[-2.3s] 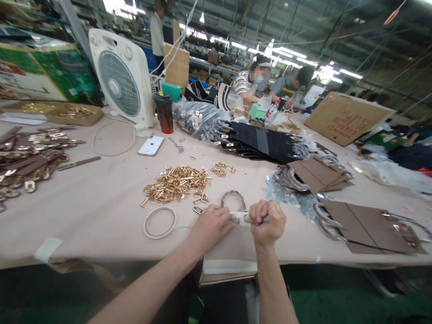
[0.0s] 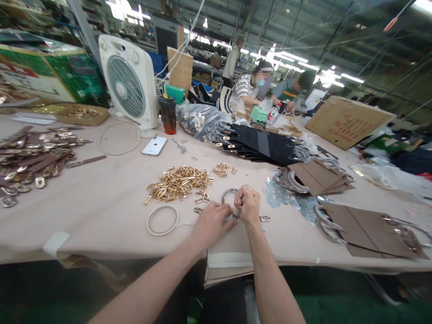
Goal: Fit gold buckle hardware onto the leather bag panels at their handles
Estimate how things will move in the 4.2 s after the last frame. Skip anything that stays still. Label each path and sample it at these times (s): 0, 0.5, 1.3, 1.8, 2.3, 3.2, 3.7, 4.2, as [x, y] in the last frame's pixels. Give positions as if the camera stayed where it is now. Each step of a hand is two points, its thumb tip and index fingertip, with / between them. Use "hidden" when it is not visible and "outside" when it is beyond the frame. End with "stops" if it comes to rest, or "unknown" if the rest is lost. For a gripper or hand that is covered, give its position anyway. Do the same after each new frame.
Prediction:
white-handled hand tool: [239, 209] [238, 209] [238, 210] [243, 213] [234, 212] [241, 215] [259, 237] hidden
right hand: [242, 186]/[241, 197] [241, 190]/[241, 202] [239, 197]/[240, 210] [249, 202]/[248, 215] [236, 200]/[236, 214] [250, 199]/[248, 212] [276, 221]/[269, 234] [260, 232]/[260, 231]

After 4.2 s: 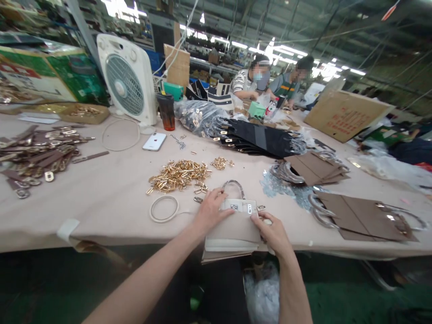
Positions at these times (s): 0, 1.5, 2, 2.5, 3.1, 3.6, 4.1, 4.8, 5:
leather bag panel with handles: [234, 229] [320, 265] [277, 231] [283, 237] [288, 234] [286, 226] [285, 232] stops
left hand: [233, 211]/[230, 196] [232, 241]/[249, 223] [263, 217]/[258, 198] [267, 218]/[267, 200] [268, 202]/[277, 188] [282, 184]/[281, 167] [272, 163]/[268, 159] [274, 213]/[276, 203] [269, 205]/[271, 200]
right hand: [255, 217]/[256, 216] [364, 262]/[355, 255] [302, 219]/[296, 217] [304, 219]/[295, 208] [311, 217]/[307, 209] [309, 216]/[304, 207] [305, 213]/[302, 206] [300, 211]/[299, 204] [299, 211]/[299, 205]

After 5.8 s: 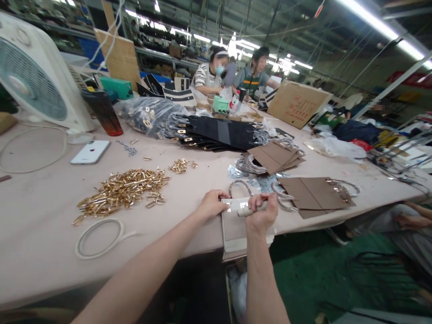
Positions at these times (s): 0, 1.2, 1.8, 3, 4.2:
leather bag panel with handles: [238, 229] [251, 227] [250, 227] [237, 227] [247, 226]
white-handled hand tool: [252, 210] [237, 208] [236, 201] [239, 200] [280, 188]
right hand: [274, 195]/[262, 199] [249, 201]/[241, 207] [245, 189]/[238, 199] [249, 188]/[242, 199] [270, 179]/[270, 188]

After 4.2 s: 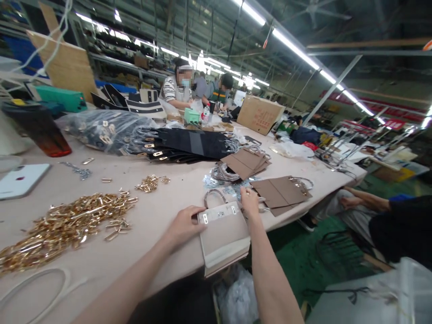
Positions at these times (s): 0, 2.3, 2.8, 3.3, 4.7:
leather bag panel with handles: [224, 238] [213, 271] [216, 265] stops
white-handled hand tool: [251, 193] [240, 214] stops
left hand: [204, 226]/[208, 211] [97, 300]/[95, 279] unknown
right hand: [242, 186]/[243, 194] [227, 299]/[225, 287] outside outside outside

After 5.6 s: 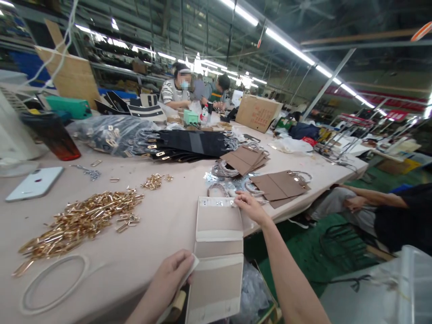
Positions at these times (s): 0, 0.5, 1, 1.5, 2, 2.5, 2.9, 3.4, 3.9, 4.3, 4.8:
left hand: [197, 253]/[194, 272] [195, 250]/[194, 268] [200, 264]/[201, 245] [195, 276]/[203, 234] [201, 269]/[211, 265] [197, 256]/[196, 266] [195, 250]/[196, 258] [194, 250]/[196, 258] [197, 251]/[200, 256] [196, 263]/[197, 231] [197, 269]/[204, 239]
right hand: [236, 201]/[237, 205] [232, 205]/[231, 199] [230, 199]/[230, 199] [208, 264]/[203, 252] [205, 267]/[203, 271] [217, 260]/[216, 264] [224, 197]/[224, 200] [217, 202]/[216, 202] [217, 197]/[215, 195] [229, 195]/[229, 190] [201, 269]/[192, 267]

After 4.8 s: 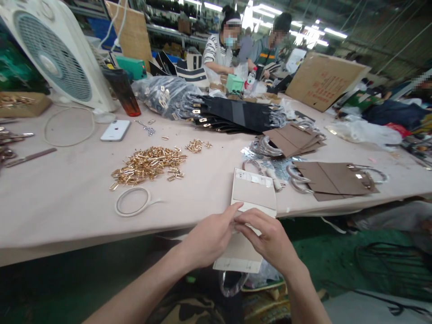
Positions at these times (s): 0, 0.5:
left hand: [236, 227]/[244, 204] [241, 223]/[237, 232]
right hand: [239, 228]/[232, 223] [241, 229]/[238, 235]

